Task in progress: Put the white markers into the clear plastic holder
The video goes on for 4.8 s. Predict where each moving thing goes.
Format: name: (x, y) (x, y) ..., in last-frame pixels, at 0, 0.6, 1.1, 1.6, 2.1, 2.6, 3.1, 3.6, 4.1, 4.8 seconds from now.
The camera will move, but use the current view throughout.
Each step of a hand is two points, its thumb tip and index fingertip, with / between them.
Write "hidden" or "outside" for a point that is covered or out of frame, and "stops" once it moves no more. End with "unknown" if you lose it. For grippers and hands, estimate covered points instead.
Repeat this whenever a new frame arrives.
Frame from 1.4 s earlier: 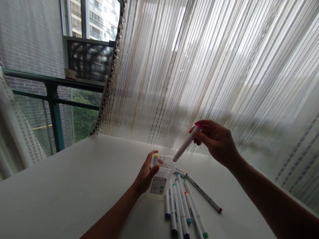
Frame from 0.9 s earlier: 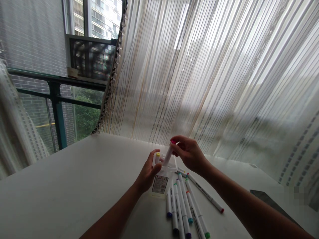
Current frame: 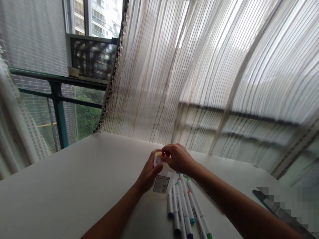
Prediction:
white marker with pink caps: (161, 169) (164, 171) (171, 179) (171, 179) (170, 178) (170, 178) (169, 177) (164, 173) stops
right hand: (163, 157)/(163, 157) (167, 153)/(166, 150) (195, 176)/(194, 177) (194, 169)/(191, 168) (174, 167)/(172, 169) (173, 164)/(173, 170) (172, 162)/(171, 167) (167, 155)/(168, 159) (166, 152)/(165, 158) (166, 151)/(166, 157)

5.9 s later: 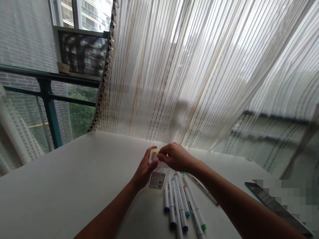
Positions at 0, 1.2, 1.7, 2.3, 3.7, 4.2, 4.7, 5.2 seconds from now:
white marker with red caps: (202, 187) (202, 187) (202, 187) (202, 187) (202, 187) (202, 187) (196, 151) (162, 157)
right hand: (159, 155)/(162, 161) (156, 151)/(156, 152) (156, 154)/(155, 152) (160, 154)/(159, 153) (171, 147)/(169, 147) (193, 174)/(190, 171) (194, 141)/(197, 143) (166, 145)/(166, 146)

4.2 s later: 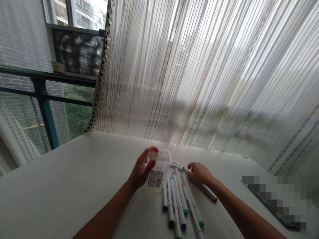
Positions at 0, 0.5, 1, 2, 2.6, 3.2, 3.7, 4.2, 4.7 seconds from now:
white marker with red caps: (200, 185) (193, 149) (159, 156) (157, 166) stops
right hand: (191, 172)/(189, 170) (192, 140)/(195, 141) (164, 144)/(164, 145) (161, 152)/(160, 153) (161, 152)/(161, 153) (161, 152)/(159, 153) (161, 152)/(160, 151) (162, 152)/(160, 151) (163, 153)/(161, 154)

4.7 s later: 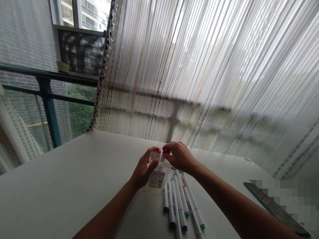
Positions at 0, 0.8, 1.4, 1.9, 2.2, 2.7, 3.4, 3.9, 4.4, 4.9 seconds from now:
white marker with teal-blue caps: (177, 169) (177, 169) (177, 169) (177, 169) (177, 169) (178, 169) (179, 169) (182, 172) stops
right hand: (165, 153)/(163, 155) (164, 154)/(162, 153) (164, 155)/(162, 153) (179, 154)/(179, 158) (185, 174)/(184, 173) (187, 178)/(185, 175) (186, 173)/(183, 172) (190, 176)/(187, 174) (192, 178)/(189, 177) (194, 180)/(192, 180)

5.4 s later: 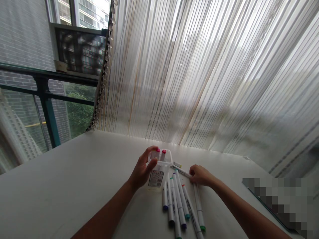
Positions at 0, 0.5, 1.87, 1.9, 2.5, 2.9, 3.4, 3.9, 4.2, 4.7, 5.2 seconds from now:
left hand: (156, 158)/(159, 151) (156, 158)/(159, 151) (157, 158)/(159, 150) (157, 158)/(159, 150) (157, 158)/(159, 150) (157, 158)/(158, 150) (157, 158)/(159, 150) (157, 158)/(158, 150) (159, 151)/(161, 142) (156, 153)/(159, 141) (168, 135)/(171, 126)

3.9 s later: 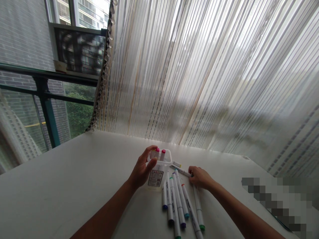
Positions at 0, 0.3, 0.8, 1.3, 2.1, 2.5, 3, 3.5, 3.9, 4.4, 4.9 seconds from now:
white marker with teal-blue caps: (182, 171) (182, 171) (182, 171) (182, 172) (182, 172) (182, 171) (182, 171) (182, 171) (182, 171) (182, 172) (188, 156)
left hand: (156, 158)/(158, 149) (158, 151)/(161, 141) (156, 153)/(159, 140) (167, 135)/(170, 125) (156, 154)/(159, 149) stops
right hand: (193, 179)/(190, 175) (194, 180)/(189, 174) (194, 180)/(190, 175) (194, 180)/(189, 174) (193, 179)/(189, 175) (192, 179)/(189, 175) (193, 180)/(189, 175) (193, 180)/(189, 175) (193, 180)/(188, 174) (190, 179)/(187, 174) (194, 150)/(195, 154)

